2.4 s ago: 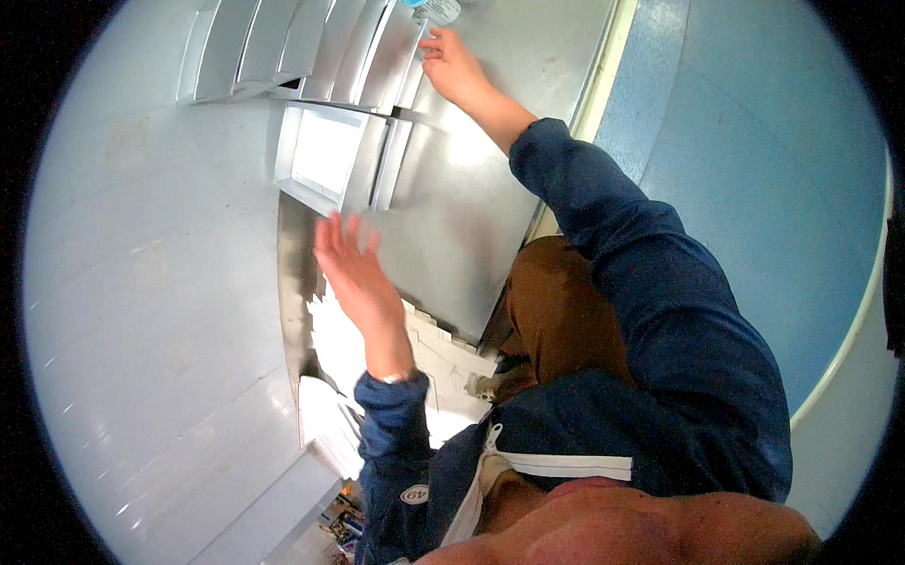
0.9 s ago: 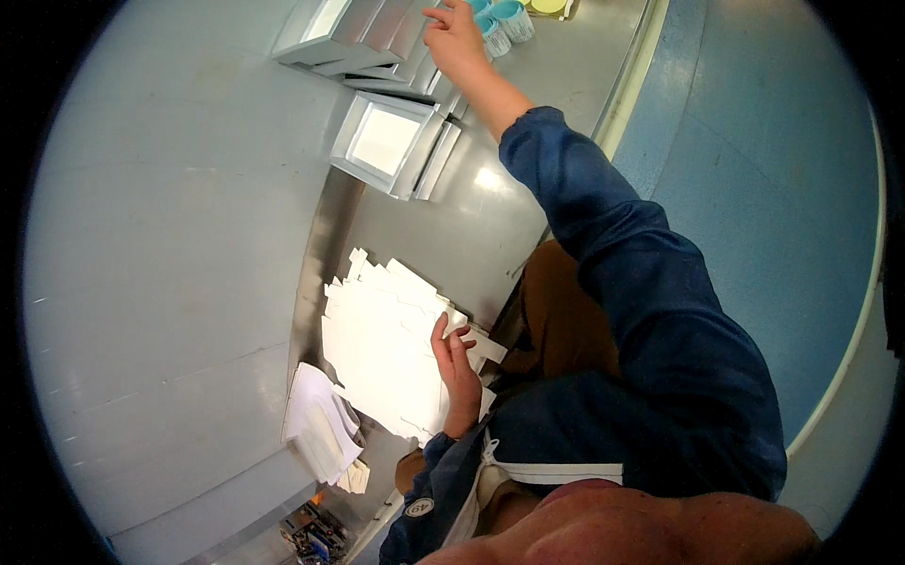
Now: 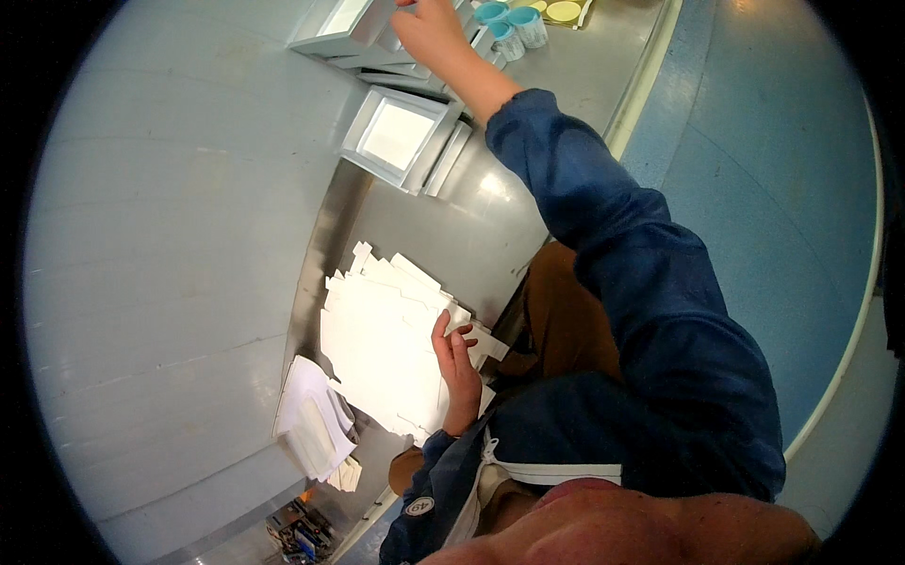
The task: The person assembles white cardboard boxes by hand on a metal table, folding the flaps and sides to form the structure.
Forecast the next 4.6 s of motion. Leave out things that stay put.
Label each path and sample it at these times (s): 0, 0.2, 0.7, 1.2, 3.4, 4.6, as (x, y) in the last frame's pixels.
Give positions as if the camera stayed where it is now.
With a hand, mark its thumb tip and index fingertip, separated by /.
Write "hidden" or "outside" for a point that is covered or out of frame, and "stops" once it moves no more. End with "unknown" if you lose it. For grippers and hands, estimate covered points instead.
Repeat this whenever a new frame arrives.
white die-cut cardboard box blank: (390, 343) (390, 343) (390, 343) (390, 343) (390, 343) (391, 387)
left hand: (455, 333)/(447, 311) (456, 331)/(449, 309) (452, 319)/(445, 297) (380, 157)/(387, 160) (296, 102)/(325, 87) (381, 398)/(363, 402)
right hand: (385, 8)/outside (397, 10)/outside (446, 152)/(447, 128) (430, 122)/(452, 114) unknown

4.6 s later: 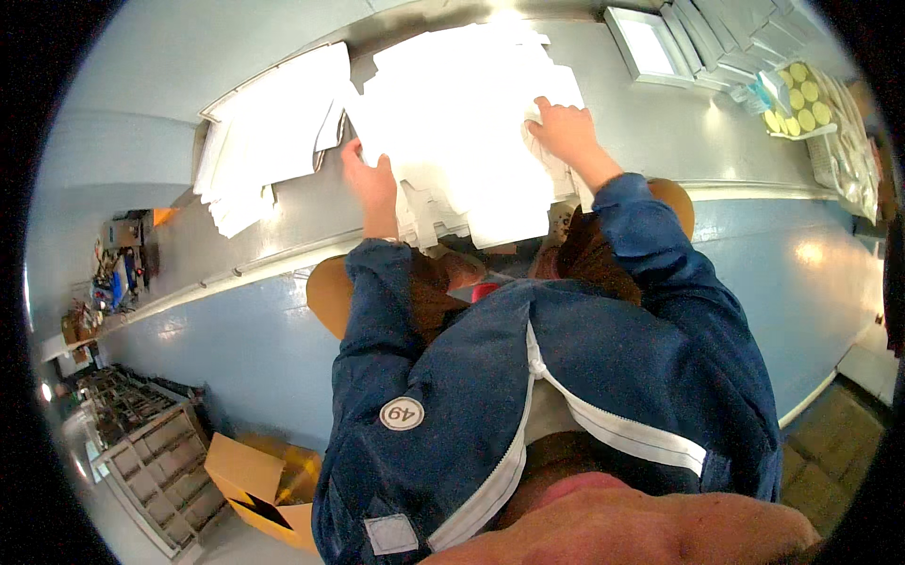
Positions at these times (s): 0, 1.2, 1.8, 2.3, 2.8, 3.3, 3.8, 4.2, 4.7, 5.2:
white die-cut cardboard box blank: (474, 138) (509, 162) (498, 151) (507, 152) (510, 135) (516, 152) (515, 165) (520, 161) (515, 155) (510, 152)
left hand: (387, 153)/(360, 141) (481, 131)/(465, 130) (483, 151)/(470, 124) (483, 136)/(442, 121) (481, 131)/(474, 125) (478, 141)/(459, 136) (458, 147)/(443, 135) (458, 146)/(442, 131) (469, 143)/(453, 129) (467, 146)/(451, 134)
right hand: (532, 126)/(544, 107) (524, 126)/(532, 123) (491, 147)/(507, 119) (543, 99)/(551, 90) (488, 137)/(482, 140) (486, 160)/(500, 173) (540, 147)/(553, 127) (579, 152)/(588, 131) (568, 148)/(575, 122) (545, 133)/(556, 117)

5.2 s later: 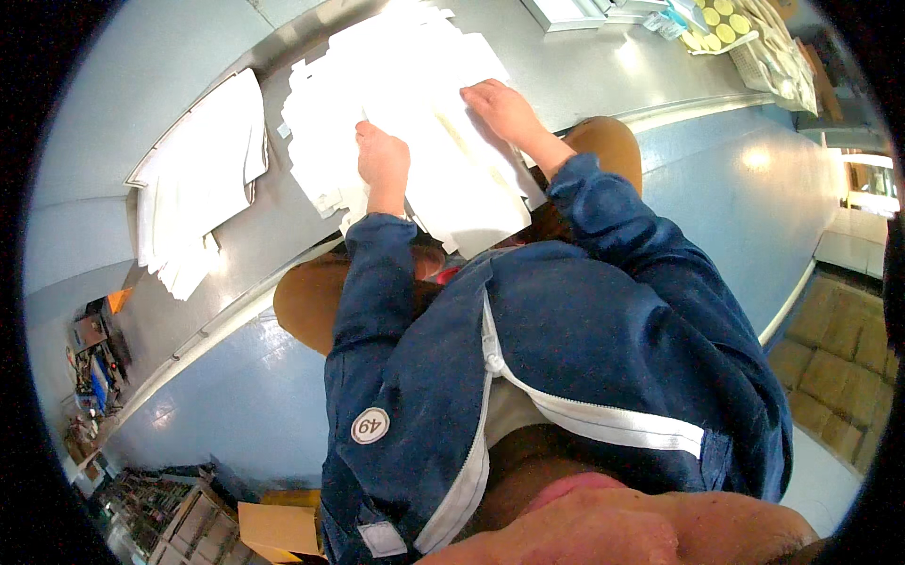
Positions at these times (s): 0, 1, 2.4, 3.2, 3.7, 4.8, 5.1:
white die-cut cardboard box blank: (431, 130) (430, 139) (419, 129) (410, 124) (395, 109) (391, 116) (389, 117)
left hand: (387, 140)/(368, 132) (391, 140)/(370, 128) (385, 126)/(387, 127) (395, 202)/(399, 178) (405, 166)/(396, 162) (396, 177)/(395, 153) (389, 196)/(399, 162)
right hand: (461, 104)/(469, 87) (468, 112)/(478, 101) (475, 135)/(455, 131) (489, 154)/(459, 135) (457, 145)/(454, 136) (446, 136)/(438, 139) (446, 143)/(438, 141)

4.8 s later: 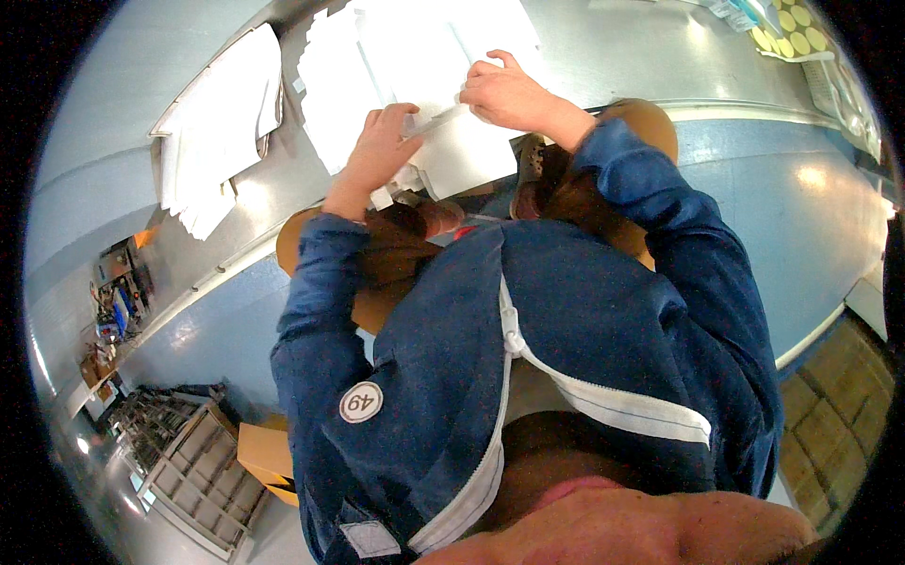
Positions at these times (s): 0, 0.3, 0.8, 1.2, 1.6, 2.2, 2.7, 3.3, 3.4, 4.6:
left hand: (416, 139)/(417, 112) (407, 159)/(421, 123) (417, 159)/(420, 130) (411, 149)/(420, 130) (412, 143)/(416, 130) (419, 153)/(416, 132) (417, 145)/(414, 134) (411, 144)/(413, 135) (410, 144)/(412, 134) (421, 127)/(422, 98)
right hand: (475, 100)/(466, 102) (474, 107)/(466, 104) (465, 115)/(461, 105) (461, 117)/(441, 97) (486, 169)/(463, 139) (468, 119)/(457, 113) (519, 118)/(514, 96) (501, 107)/(496, 94) (498, 104)/(493, 90) (470, 115)/(463, 104)

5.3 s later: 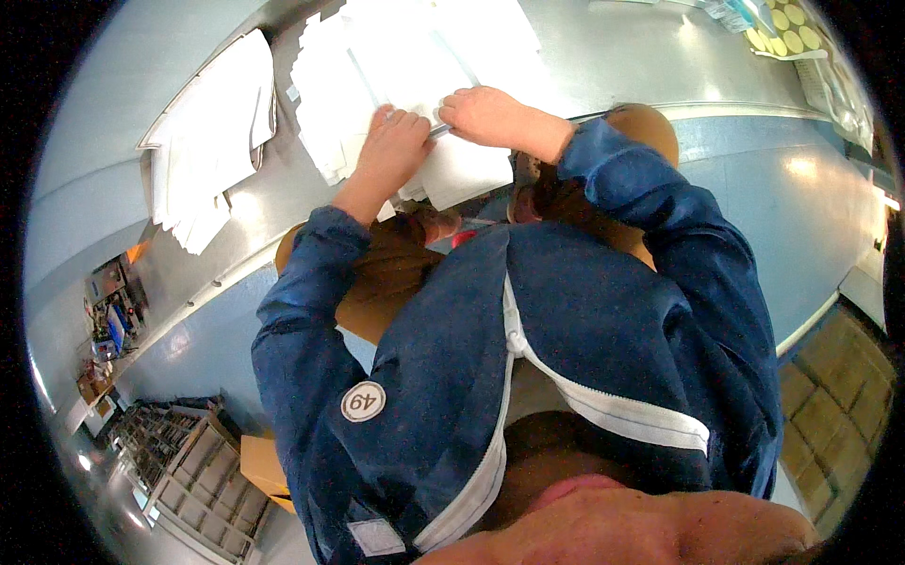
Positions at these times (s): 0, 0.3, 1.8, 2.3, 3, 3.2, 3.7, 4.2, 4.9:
white die-cut cardboard box blank: (404, 78) (406, 80) (407, 83) (402, 85) (399, 88) (408, 92) (411, 89) (417, 88) (419, 89)
left hand: (424, 141)/(418, 130) (414, 147)/(411, 128) (389, 133)/(404, 131) (388, 148)/(403, 139) (408, 150)/(408, 139) (439, 149)/(438, 137) (444, 149)/(445, 138) stops
right hand: (453, 123)/(453, 118) (445, 135)/(453, 117) (439, 143)/(433, 136) (438, 149)/(426, 141) (466, 129)/(455, 120) (465, 140)/(451, 136) (460, 124)/(462, 124) stops

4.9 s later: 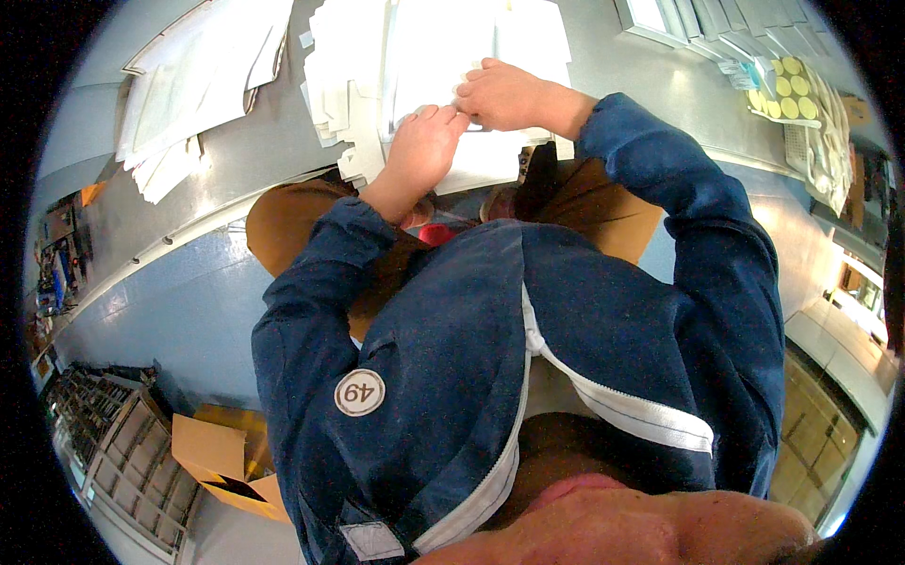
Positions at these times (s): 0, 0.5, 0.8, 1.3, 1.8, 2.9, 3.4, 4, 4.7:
white die-cut cardboard box blank: (443, 68) (446, 76) (447, 76) (445, 68) (445, 73) (424, 80) (440, 89) (433, 64) (424, 52)
left hand: (455, 134)/(462, 127) (456, 141)/(468, 130) (458, 142)/(471, 129) (462, 138)/(479, 129) (455, 148)/(464, 127) (472, 118)/(455, 110) (389, 99)/(373, 61) (406, 134)/(406, 124) (420, 97)/(403, 103)
right hand: (477, 116)/(470, 110) (480, 117)/(476, 108) (481, 122)/(477, 114) (488, 119)/(483, 117) (485, 146)/(488, 139) (487, 101)/(483, 100) (501, 143)/(481, 137) (480, 120)/(480, 110) (460, 97)/(466, 94)

